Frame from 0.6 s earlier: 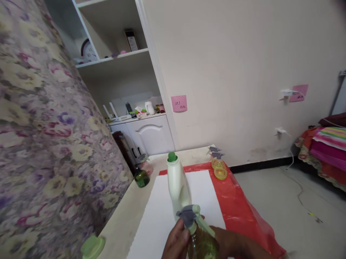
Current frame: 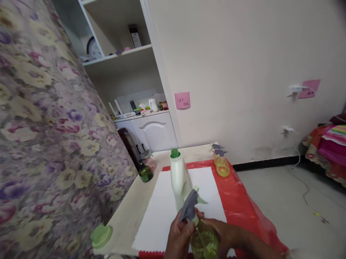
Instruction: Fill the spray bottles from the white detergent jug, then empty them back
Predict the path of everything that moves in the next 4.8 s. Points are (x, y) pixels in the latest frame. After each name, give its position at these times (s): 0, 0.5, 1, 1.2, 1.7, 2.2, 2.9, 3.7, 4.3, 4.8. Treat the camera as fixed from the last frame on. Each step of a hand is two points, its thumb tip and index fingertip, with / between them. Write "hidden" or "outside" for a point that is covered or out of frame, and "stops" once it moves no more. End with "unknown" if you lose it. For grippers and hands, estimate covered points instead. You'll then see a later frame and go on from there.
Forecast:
yellow-green ribbed spray bottle: (204, 240) (205, 240) (205, 238) (205, 238) (206, 236) (204, 235) (205, 232) (206, 230) (205, 231) (204, 227)
gray spray head with green trigger: (190, 206) (188, 206) (188, 205) (187, 204) (187, 202) (176, 197) (162, 197) (158, 199) (139, 202) (137, 198)
left hand: (193, 222)/(198, 213) (194, 221)/(197, 212) (195, 219)/(196, 209) (196, 216)/(194, 207) (194, 213)/(195, 205) (182, 205)/(183, 194) (172, 201)/(169, 193) (166, 207)/(163, 194) (151, 206)/(147, 196) (146, 201)/(143, 194)
right hand: outside/(190, 232) outside/(190, 226) outside/(190, 223) outside/(192, 224) outside/(194, 222) outside/(195, 224) outside/(197, 221) (213, 258)/(198, 219) (213, 258)/(197, 218) (211, 250)/(198, 215)

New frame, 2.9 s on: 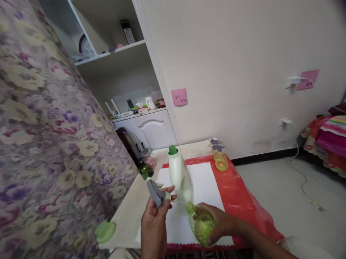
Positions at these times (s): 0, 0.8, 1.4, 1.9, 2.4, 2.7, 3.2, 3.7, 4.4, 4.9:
yellow-green ribbed spray bottle: (202, 224) (203, 222) (203, 223) (204, 220) (207, 212) (209, 199) (194, 162) (186, 151) (184, 149) (182, 147)
gray spray head with green trigger: (156, 194) (153, 195) (137, 199) (140, 195) (160, 188) stops
left hand: (169, 197)/(166, 190) (163, 202)/(160, 190) (148, 202)/(144, 193) (144, 197)/(141, 191) (157, 194)/(161, 188) stops
right hand: (210, 250)/(195, 214) (210, 248)/(196, 213) (210, 248)/(195, 212) (209, 241)/(197, 208) (212, 231)/(201, 199) (210, 211)/(207, 183) (189, 170)/(193, 151) (189, 160)/(185, 143) (190, 154)/(181, 139) (189, 153)/(180, 138)

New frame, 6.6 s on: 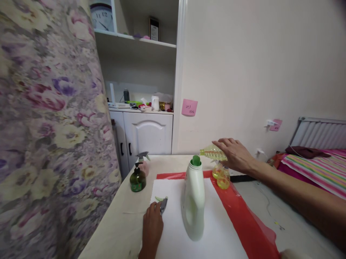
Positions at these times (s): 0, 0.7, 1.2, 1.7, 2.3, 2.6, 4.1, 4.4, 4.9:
yellow-green ribbed spray bottle: (214, 153) (213, 154) (212, 153) (212, 153) (210, 152) (209, 152) (207, 155) (209, 156) (221, 161)
right hand: (222, 159)/(212, 143) (221, 159)/(211, 144) (222, 159)/(211, 144) (221, 158)/(210, 143) (220, 155)/(208, 144) (219, 152)/(206, 144) (213, 155)/(202, 153) (215, 155)/(203, 151) (223, 170)/(220, 150)

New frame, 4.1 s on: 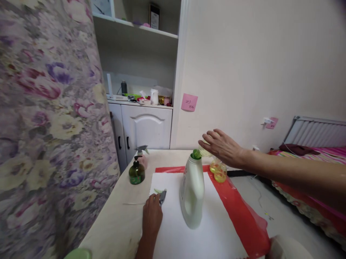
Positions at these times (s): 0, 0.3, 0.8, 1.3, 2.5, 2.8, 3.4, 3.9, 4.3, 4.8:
yellow-green ribbed spray bottle: (208, 149) (209, 150) (221, 155) (234, 196) (233, 234) (234, 232) (233, 233) (236, 236) (238, 241) (231, 239)
gray spray head with green trigger: (162, 196) (162, 196) (162, 196) (162, 189) (197, 199) (211, 207) (216, 209) (215, 206) (220, 203) (214, 206)
left hand: (155, 205)/(160, 195) (155, 204)/(159, 195) (154, 203)/(160, 195) (155, 199)/(160, 189) (209, 207)/(196, 197) (222, 216)/(212, 207) (227, 218)/(218, 210) (227, 216)/(218, 208) (231, 213)/(226, 206) (227, 215)/(218, 206)
right hand: (214, 149)/(203, 147) (215, 148)/(203, 145) (222, 164)/(220, 145) (240, 202)/(231, 188) (240, 258)/(224, 216) (243, 258)/(225, 214) (241, 258)/(224, 212) outside/(225, 217) (237, 220)/(225, 233) (230, 215)/(222, 230)

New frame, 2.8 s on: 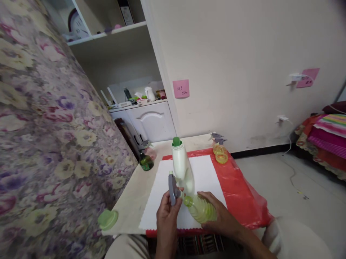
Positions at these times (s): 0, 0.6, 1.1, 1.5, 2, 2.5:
yellow-green ribbed spray bottle: (201, 209) (201, 209) (201, 212) (205, 216) (203, 214) (197, 209)
gray spray head with green trigger: (174, 189) (181, 190) (180, 188) (182, 186) (179, 188) (171, 187)
left hand: (181, 196)/(178, 189) (188, 198)/(186, 191) (188, 196)/(186, 189) (188, 195)/(190, 188) (188, 195)/(186, 188) (180, 194)/(179, 186)
right hand: (202, 229)/(197, 194) (201, 228)/(197, 192) (203, 230)/(198, 197) (208, 199)/(196, 208) (207, 194)/(196, 206) (207, 197)/(193, 208)

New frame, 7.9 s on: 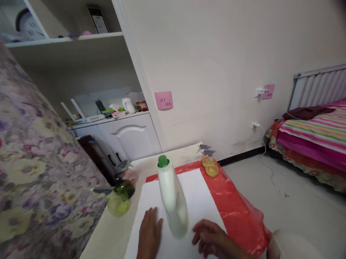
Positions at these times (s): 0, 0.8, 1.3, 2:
yellow spray bottle with pink trigger: (211, 168) (210, 167) (211, 168) (215, 219)
left hand: (158, 221)/(155, 210) (161, 226)/(162, 214) stops
right hand: (200, 236)/(196, 231) (208, 172)/(212, 161) (210, 171)/(213, 162) (218, 229)/(211, 196)

